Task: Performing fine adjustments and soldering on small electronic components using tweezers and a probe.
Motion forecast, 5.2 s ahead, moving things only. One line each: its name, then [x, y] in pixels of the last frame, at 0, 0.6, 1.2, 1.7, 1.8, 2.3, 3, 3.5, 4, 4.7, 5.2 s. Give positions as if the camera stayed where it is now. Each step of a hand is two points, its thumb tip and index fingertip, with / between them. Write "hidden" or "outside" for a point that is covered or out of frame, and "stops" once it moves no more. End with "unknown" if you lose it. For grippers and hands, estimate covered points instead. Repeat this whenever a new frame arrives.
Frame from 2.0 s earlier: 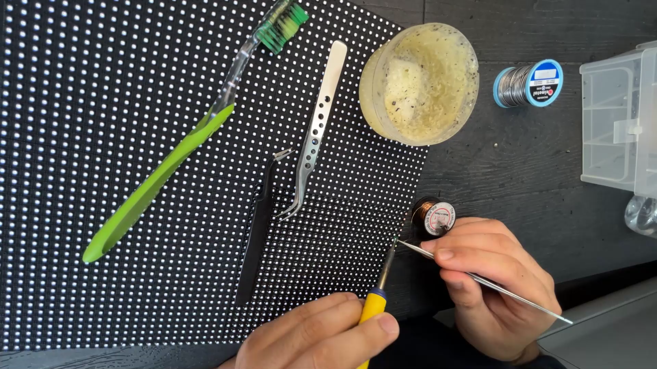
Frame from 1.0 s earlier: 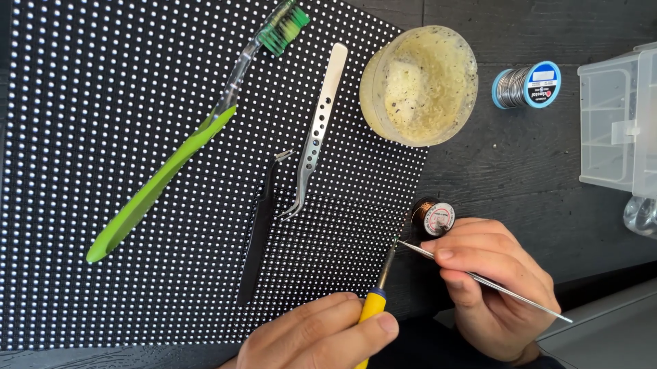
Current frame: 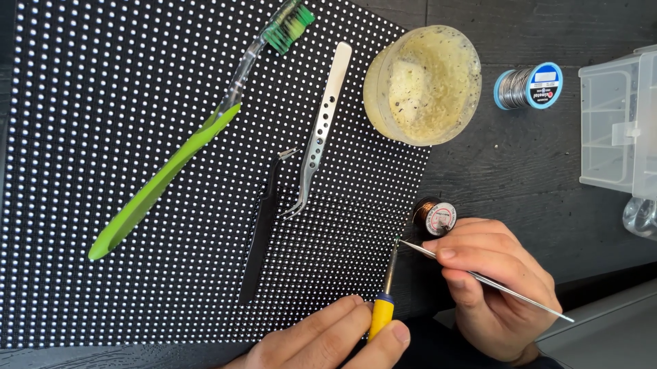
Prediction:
straight silver tweezers: [486, 280] [486, 280] [486, 280] [487, 280] [492, 283] [467, 301] [463, 291] stops
left hand: [384, 337]/[400, 325] [373, 350]/[392, 322] [364, 365]/[388, 320] outside/[385, 317] [364, 368]/[388, 318] outside/[397, 331] outside/[387, 328] [378, 358]/[399, 337] outside/[388, 327] [376, 364]/[388, 329] [374, 365]/[391, 329]
right hand: [454, 273]/[443, 258] [453, 273]/[441, 258] [453, 273]/[442, 258] [456, 273]/[444, 259] [461, 278]/[450, 259] [461, 313]/[424, 264] [451, 297]/[420, 254] stops

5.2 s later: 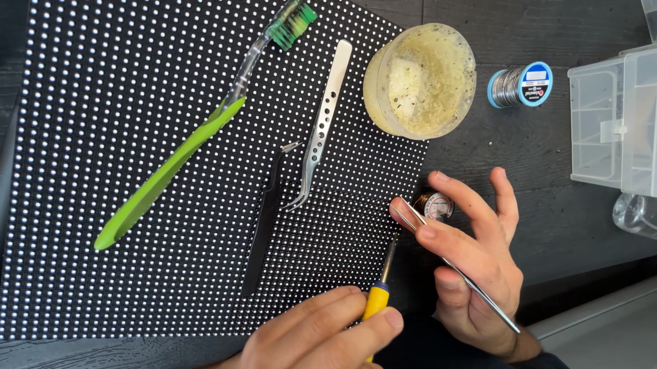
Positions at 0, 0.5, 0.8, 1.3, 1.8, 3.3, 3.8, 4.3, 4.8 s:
left hand: [376, 349]/[392, 314] [378, 353]/[394, 314] [381, 354]/[393, 315] [374, 355]/[388, 319] [384, 357]/[394, 312] [376, 345]/[378, 340] [376, 354]/[385, 329] [366, 360]/[369, 361] [385, 360]/[394, 313]

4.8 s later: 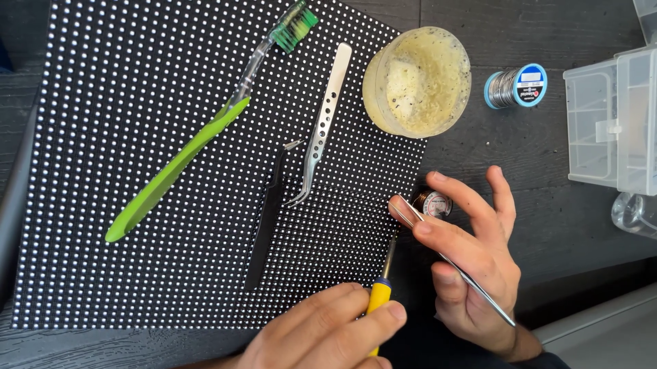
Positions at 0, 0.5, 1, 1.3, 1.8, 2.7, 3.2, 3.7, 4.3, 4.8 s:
yellow-handled soldering iron: [381, 289] [376, 282] [380, 288] [380, 288] [376, 284] [373, 281] [379, 289] [371, 280] [375, 286] [367, 283]
left hand: [384, 353]/[393, 308] [369, 356]/[370, 354] [384, 346]/[393, 309] [384, 346]/[394, 311] [371, 354]/[371, 357] [364, 352]/[361, 358] [386, 348]/[392, 319] [368, 357]/[363, 358] [375, 356]/[375, 362] [360, 357]/[354, 359]

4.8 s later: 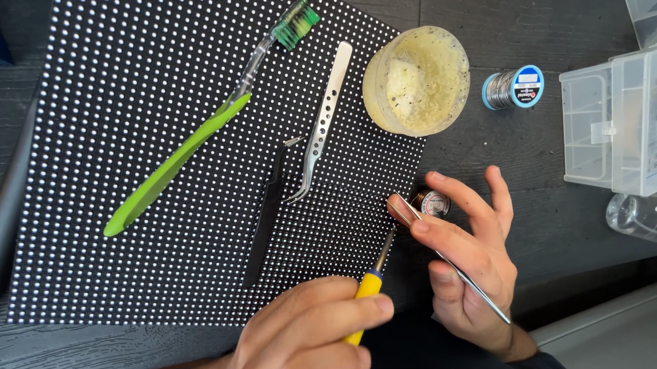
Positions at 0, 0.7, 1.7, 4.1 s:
yellow-handled soldering iron: [371, 280] [359, 290] stops
straight silver tweezers: [454, 265] [475, 262] [441, 249] [437, 248]
left hand: [364, 353]/[357, 354] [364, 309]/[372, 311] [344, 302]/[357, 299] [350, 306]/[370, 298]
right hand: [443, 268]/[420, 236] [483, 276]/[464, 244] [435, 247]/[429, 238] [429, 246]/[424, 237]

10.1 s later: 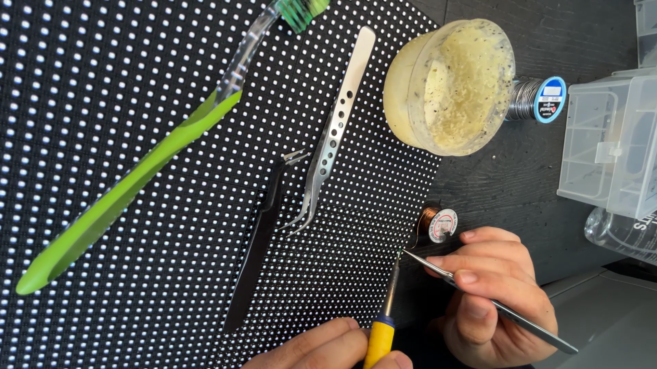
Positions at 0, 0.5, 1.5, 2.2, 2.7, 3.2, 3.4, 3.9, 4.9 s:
straight silver tweezers: [491, 301] [491, 301] [492, 299] [493, 300] [492, 299] [493, 300] [493, 300] [494, 300] [511, 305]
left hand: [387, 348]/[401, 352] [392, 347]/[405, 350] [395, 348]/[402, 351] [396, 345]/[405, 348] [396, 342]/[404, 348] [395, 349]/[404, 349] [394, 348]/[400, 350] [394, 351]/[401, 351] [400, 359]/[412, 349]
right hand: [487, 300]/[465, 281] [485, 300]/[463, 281] [486, 300]/[466, 283] [487, 300]/[465, 281] [487, 300]/[465, 281] [487, 297]/[464, 281] [487, 298]/[465, 279] [490, 300]/[467, 281] [503, 302]/[475, 286]

